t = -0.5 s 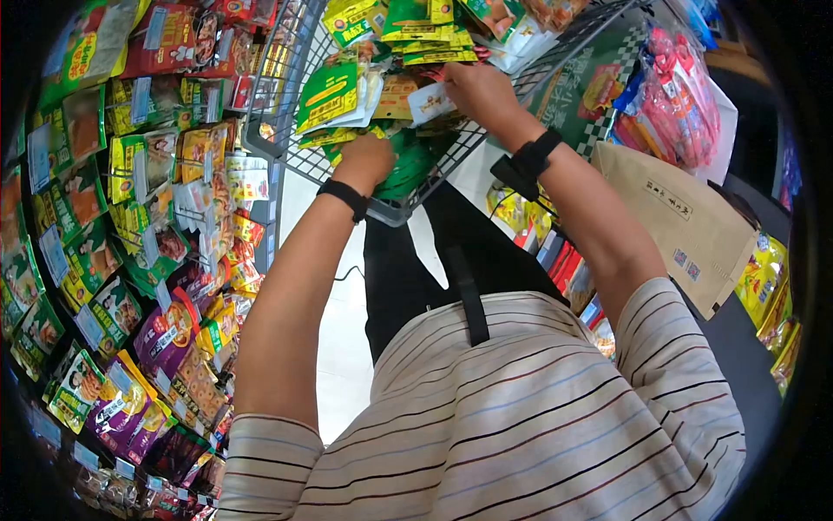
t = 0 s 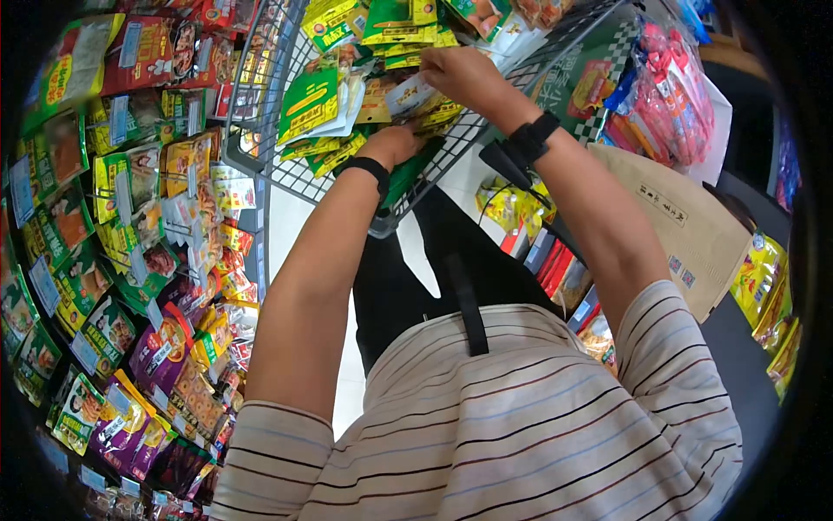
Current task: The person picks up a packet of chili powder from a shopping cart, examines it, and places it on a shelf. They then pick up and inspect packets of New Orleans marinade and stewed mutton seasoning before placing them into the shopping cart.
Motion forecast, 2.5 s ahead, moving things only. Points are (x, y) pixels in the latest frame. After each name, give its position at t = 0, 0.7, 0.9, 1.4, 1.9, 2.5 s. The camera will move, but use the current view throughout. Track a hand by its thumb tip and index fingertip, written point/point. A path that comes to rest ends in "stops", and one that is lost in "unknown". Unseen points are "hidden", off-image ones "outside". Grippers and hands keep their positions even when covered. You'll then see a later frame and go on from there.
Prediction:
white and brown seasoning packet: (398, 98) (419, 82) stops
left hand: (422, 140)/(416, 125) (417, 112)/(402, 105) (413, 116)/(410, 103) (429, 109)/(418, 93) (421, 122)/(411, 100) (420, 115)/(415, 96)
right hand: (423, 73)/(426, 67) (467, 111)/(463, 110) (462, 117)/(461, 116) (469, 108)/(451, 90) stops

